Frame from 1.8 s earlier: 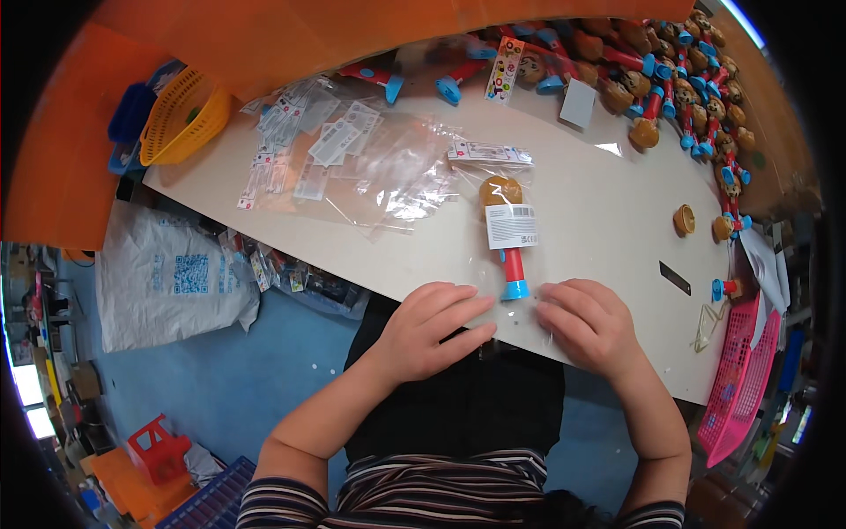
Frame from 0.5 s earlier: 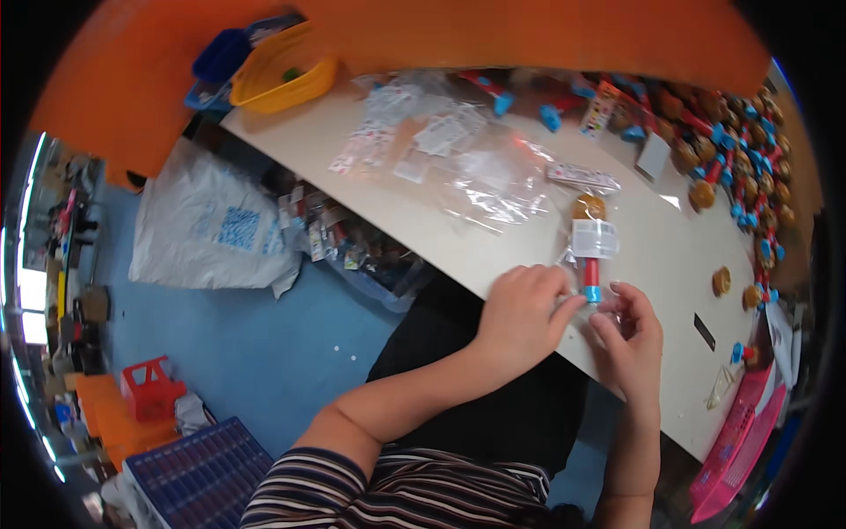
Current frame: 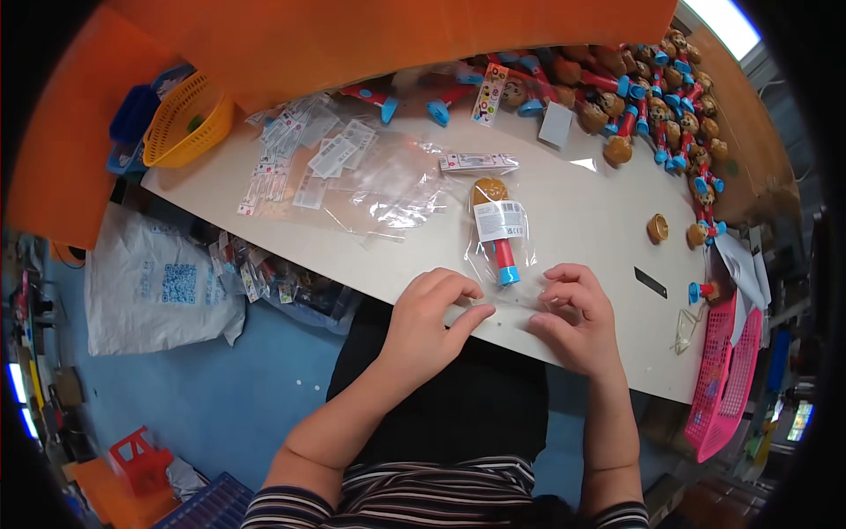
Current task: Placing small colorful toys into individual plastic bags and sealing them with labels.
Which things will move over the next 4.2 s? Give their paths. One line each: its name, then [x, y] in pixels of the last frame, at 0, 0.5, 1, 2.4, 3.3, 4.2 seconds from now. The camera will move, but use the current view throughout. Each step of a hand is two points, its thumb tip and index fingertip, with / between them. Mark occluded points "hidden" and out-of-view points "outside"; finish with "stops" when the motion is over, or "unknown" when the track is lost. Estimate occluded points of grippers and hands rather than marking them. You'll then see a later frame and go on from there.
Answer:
toy figure in clear labelled bag: [500, 227] [499, 247] [493, 239] [480, 236] [471, 262] hidden
left hand: [483, 308]/[472, 300] [465, 312]/[457, 310] [460, 301]/[451, 301] [442, 300]/[427, 282] [476, 292]/[453, 238] [228, 244]/[212, 242]
right hand: [536, 318]/[543, 296] [540, 320]/[541, 326] [535, 315]/[539, 304] [501, 299]/[506, 258] [516, 299]/[513, 257] [520, 287]/[513, 275]

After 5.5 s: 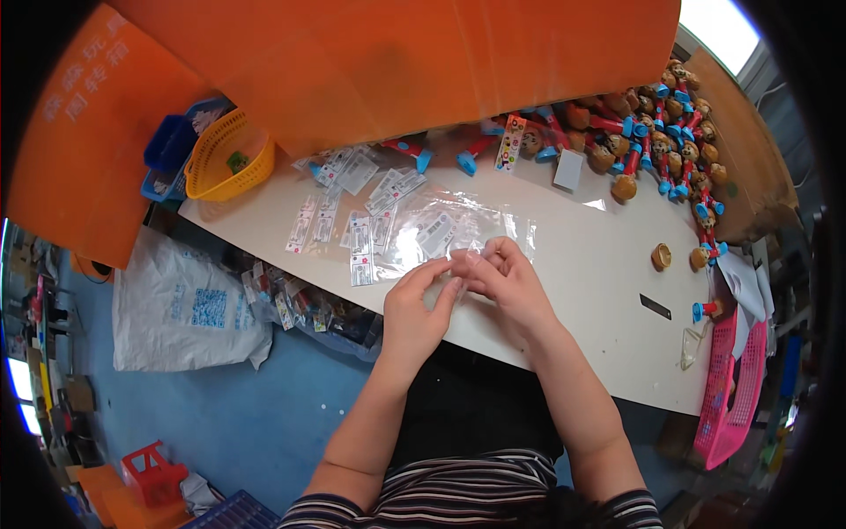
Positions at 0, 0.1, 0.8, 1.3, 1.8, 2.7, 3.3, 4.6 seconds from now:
red and blue toy figure with brown head: [632, 168] [632, 168] [632, 168] [637, 171] [639, 195] [560, 308] [537, 301] [528, 301]
clear plastic bag with label: [436, 245] [435, 245] [440, 246] [445, 254] [460, 251] [490, 249] [499, 277] [479, 270]
left hand: [455, 282]/[447, 263] [451, 281]/[442, 262] [460, 291]/[454, 261] [464, 290]/[468, 280] [483, 296]/[481, 292] [518, 294]/[517, 286] [509, 295]/[507, 289] [529, 330]/[522, 326]
right hand: [468, 260]/[474, 257] [467, 263]/[471, 254] [464, 264]/[472, 283] [641, 186]/[639, 162] [627, 213]/[626, 208] [548, 316]/[550, 309] [543, 345]/[564, 315] [536, 325]/[549, 306]

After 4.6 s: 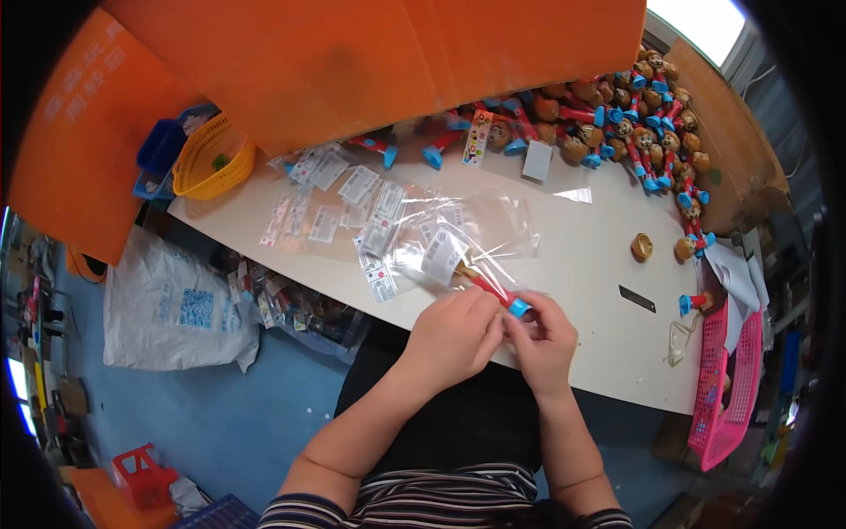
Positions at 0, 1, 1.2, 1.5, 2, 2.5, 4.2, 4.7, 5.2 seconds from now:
red and blue toy figure with brown head: [478, 279] [454, 277] [455, 277] [455, 274] [465, 256] stops
clear plastic bag with label: [444, 259] [453, 269] [456, 270] [459, 270] [467, 256] [473, 262] [469, 260] [473, 261] [477, 259]
left hand: [495, 319]/[488, 315] [512, 335]/[513, 319] [512, 339]/[512, 323] [505, 347]/[508, 329] [484, 342]/[486, 323] [464, 333]/[461, 309] [339, 278]/[332, 251] [459, 373]/[421, 336] [478, 382]/[465, 360]
right hand: [506, 316]/[519, 296] [517, 324]/[527, 314] [519, 325]/[531, 317] [509, 316]/[526, 296] [488, 309]/[498, 294] [510, 318]/[516, 306] [514, 341]/[518, 335] [512, 336]/[515, 332] [513, 333]/[515, 330]

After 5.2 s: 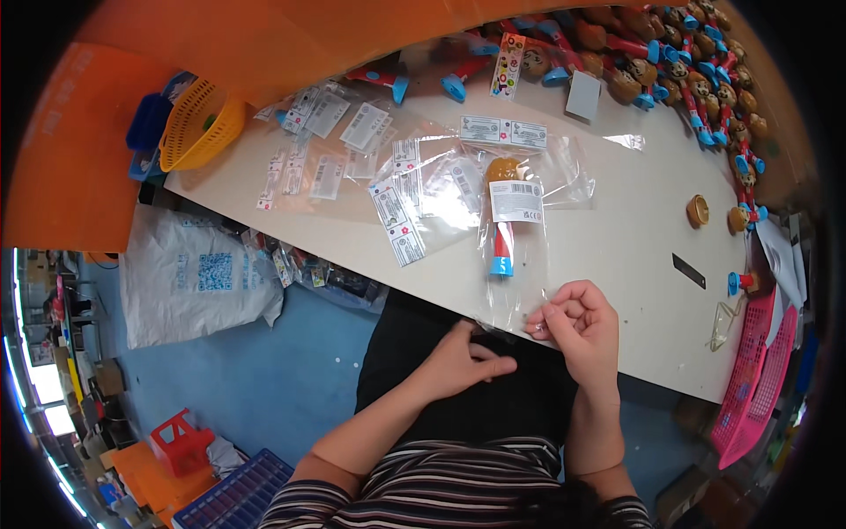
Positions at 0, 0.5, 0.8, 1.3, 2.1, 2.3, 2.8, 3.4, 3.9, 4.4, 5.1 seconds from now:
red and blue toy figure with brown head: [504, 216] [515, 216] [478, 221] [505, 214] [514, 217] [511, 218] [514, 226] [521, 234] [531, 237] [544, 233] [262, 302]
clear plastic bag with label: [512, 218] [519, 215] [483, 220] [511, 214] [518, 216] [515, 216] [517, 224] [524, 230] [533, 232] [545, 224] [255, 297]
left hand: [508, 355]/[495, 325] [264, 213]/[276, 224] [209, 105]/[196, 107] [457, 310]/[479, 292] [485, 315]/[501, 307] [484, 314]/[499, 307] [481, 321]/[483, 305] [485, 308]/[484, 304] [486, 291]/[476, 283] [536, 275]/[518, 242] [263, 314]/[257, 317]
right hand: [551, 305]/[554, 302] [558, 304]/[563, 301] [553, 308]/[559, 304] [573, 310]/[578, 291] [561, 309]/[565, 301] [564, 305]/[566, 298] [559, 308]/[564, 303] [565, 309]/[567, 312] [553, 304]/[557, 307] [571, 288]/[581, 269] [562, 301]/[564, 295]

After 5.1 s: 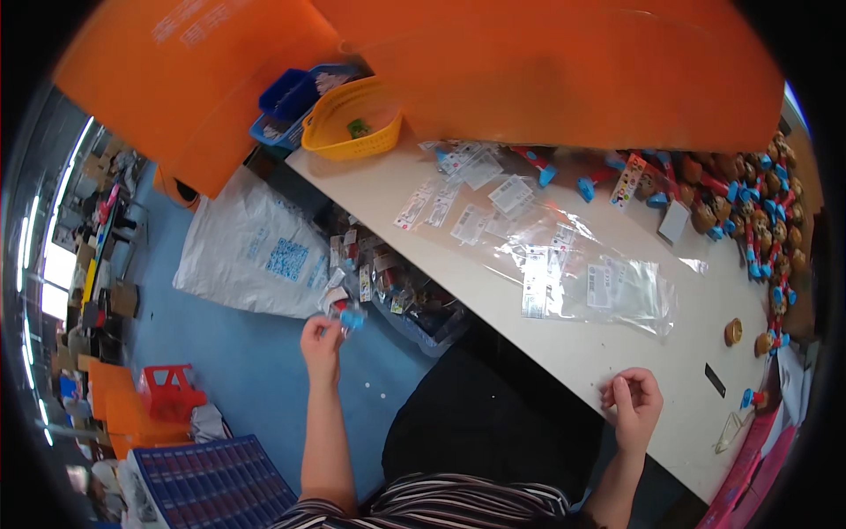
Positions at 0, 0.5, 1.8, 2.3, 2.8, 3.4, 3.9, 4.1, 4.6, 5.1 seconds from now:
red and blue toy figure with brown head: hidden hidden [714, 185] [714, 185] [699, 184] [640, 383] [630, 380] [630, 380] [643, 357] [625, 363]
clear plastic bag with label: [595, 287] [595, 287] [584, 285] [583, 275] [586, 283] [601, 289] [601, 301] [592, 306] [619, 316] [603, 324]
clear plastic bag with label: hidden hidden hidden hidden [624, 286] [638, 283] [653, 324] stops
left hand: [339, 319]/[332, 320] [458, 260]/[453, 243] [590, 324]/[586, 310] [575, 319]/[578, 307] [580, 332]/[584, 323] [593, 344]/[600, 335] [603, 340]/[603, 337] [606, 349]/[606, 344] [628, 373]/[635, 365] [624, 378]/[628, 369]
right hand: [615, 380]/[618, 376] [605, 368]/[608, 366] [611, 307]/[597, 325] [629, 307]/[623, 319] [705, 213]/[712, 191] [665, 397]/[646, 414] [626, 414]/[631, 407] [622, 412]/[637, 402] [632, 395]/[632, 385] [618, 400]/[630, 373]

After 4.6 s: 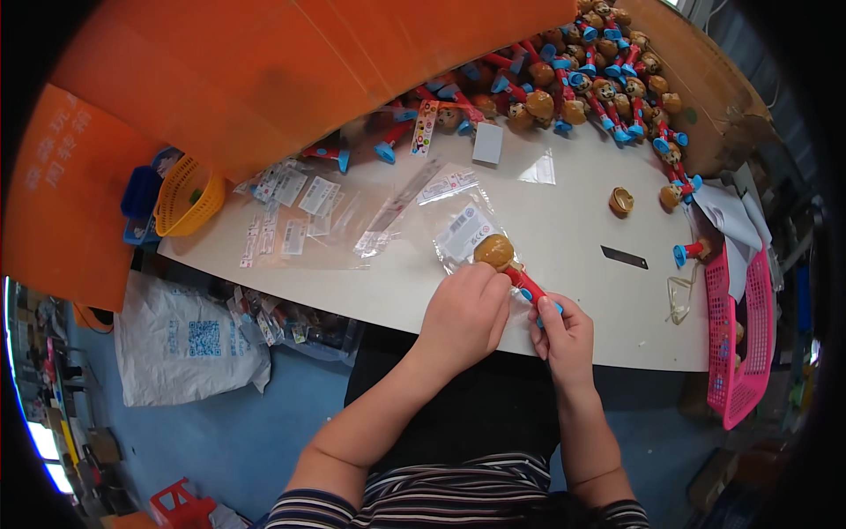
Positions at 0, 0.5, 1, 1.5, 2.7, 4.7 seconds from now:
red and blue toy figure with brown head: [516, 275] [496, 289] [480, 279] [483, 254] [466, 261] [460, 261]
clear plastic bag with label: [460, 249] [445, 264] [459, 258] [485, 250] [471, 260] [461, 267]
left hand: [504, 297]/[504, 286] [500, 304]/[498, 294] [507, 316]/[503, 303] [520, 326]/[518, 312] [493, 347]/[495, 335] [432, 332]/[433, 320]
right hand: [531, 315]/[529, 306] [518, 327]/[517, 297] [515, 329]/[522, 310] [524, 305]/[545, 284] [509, 320]/[514, 316] [522, 330]/[509, 316]

